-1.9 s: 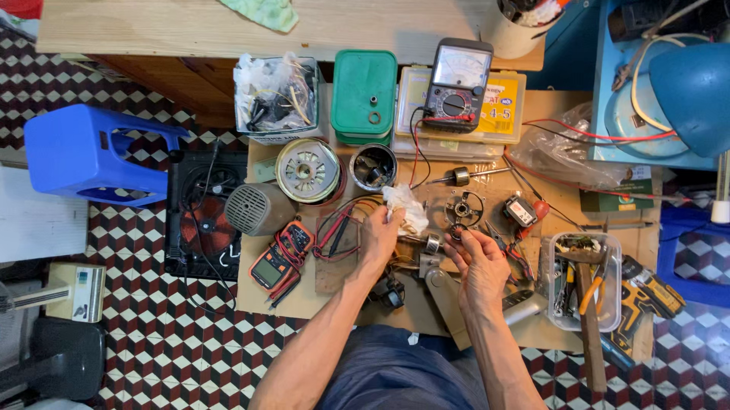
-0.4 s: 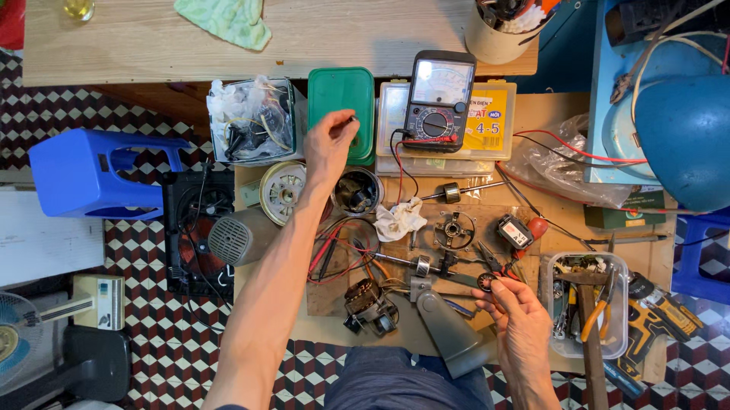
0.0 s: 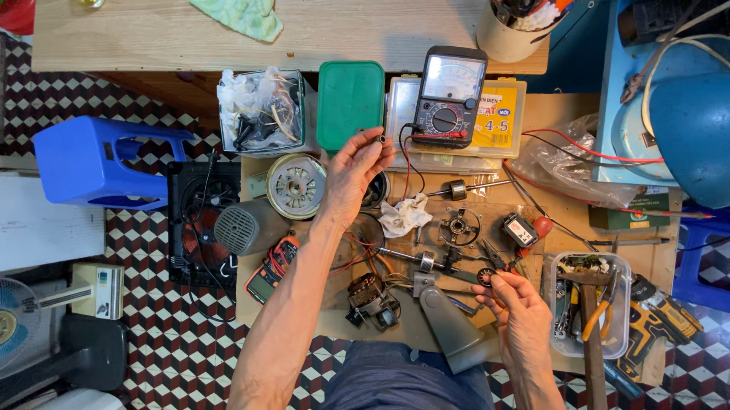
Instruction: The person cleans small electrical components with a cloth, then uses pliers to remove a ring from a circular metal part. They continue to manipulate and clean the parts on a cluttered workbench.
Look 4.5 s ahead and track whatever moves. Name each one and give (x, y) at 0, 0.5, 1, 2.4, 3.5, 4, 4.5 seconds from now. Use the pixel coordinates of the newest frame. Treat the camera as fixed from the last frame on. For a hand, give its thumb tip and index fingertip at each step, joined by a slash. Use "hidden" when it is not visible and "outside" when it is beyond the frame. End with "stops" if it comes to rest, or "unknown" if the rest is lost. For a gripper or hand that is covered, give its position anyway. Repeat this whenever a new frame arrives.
small dark round retainer clip: (487, 277) (483, 278) (490, 295) (509, 295) (486, 274) (486, 282) (496, 285)
small metal bushing: (380, 139) hidden hidden (457, 223) stops
thin brown ring washer: (366, 132) (366, 132) (366, 132) (366, 132) (366, 132) (372, 139) (402, 168)
left hand: (376, 147)/(381, 132) (414, 190)/(419, 177) (441, 250)/(438, 242) (456, 228)/(454, 219) (357, 132)/(349, 120) (367, 133)/(360, 132) (452, 223)/(449, 219)
right hand: (501, 279)/(495, 274) (497, 280)/(495, 276) (505, 298)/(501, 294) (523, 298)/(517, 294) (502, 276)/(496, 272) (501, 285)/(495, 281) (509, 288)/(503, 285)

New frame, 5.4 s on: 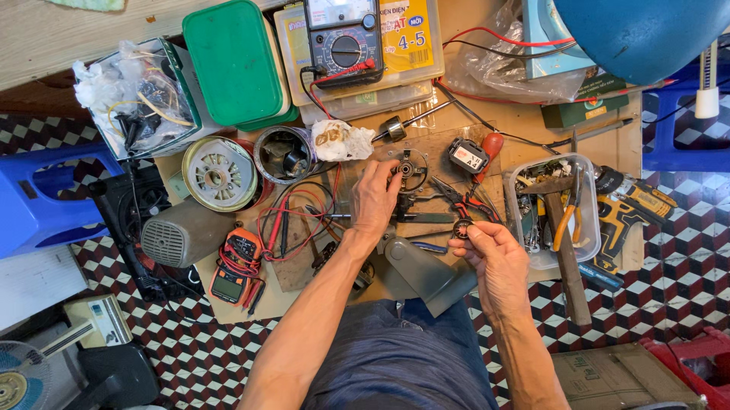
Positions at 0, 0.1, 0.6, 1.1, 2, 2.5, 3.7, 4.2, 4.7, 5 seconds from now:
small dark round retainer clip: (463, 229) (461, 228) (414, 181) (413, 170) (409, 171) (406, 171) (409, 170) (407, 170) stops
left hand: (402, 175)/(397, 164) (403, 178)/(399, 167) (394, 178)/(392, 164) (411, 178)/(407, 163) (408, 176)/(406, 166) (403, 172)/(399, 161) (405, 168)/(398, 159) (400, 167)/(392, 160) (396, 168)/(390, 161) (395, 168)/(383, 155)
right hand: (476, 229)/(471, 225) (474, 229)/(469, 225) (425, 181)/(424, 180) (420, 167)/(422, 165) (436, 178)/(440, 178) (421, 173)/(422, 169) (422, 176)/(421, 166) (415, 193)/(414, 175) (411, 193)/(409, 173) (416, 191)/(415, 171)

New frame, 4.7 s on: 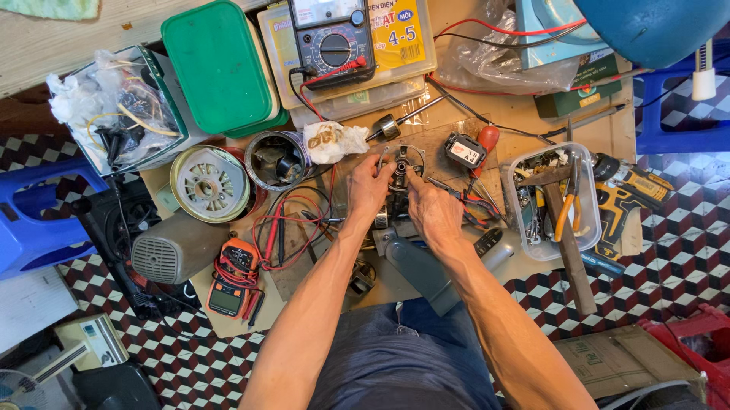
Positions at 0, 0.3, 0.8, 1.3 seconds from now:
left hand: (393, 165)/(387, 158) (393, 165)/(380, 152) (405, 174)/(401, 156) (404, 175)/(402, 158)
right hand: (411, 189)/(407, 169) (415, 188)/(414, 168) (442, 219)/(452, 197) (474, 234)/(483, 210)

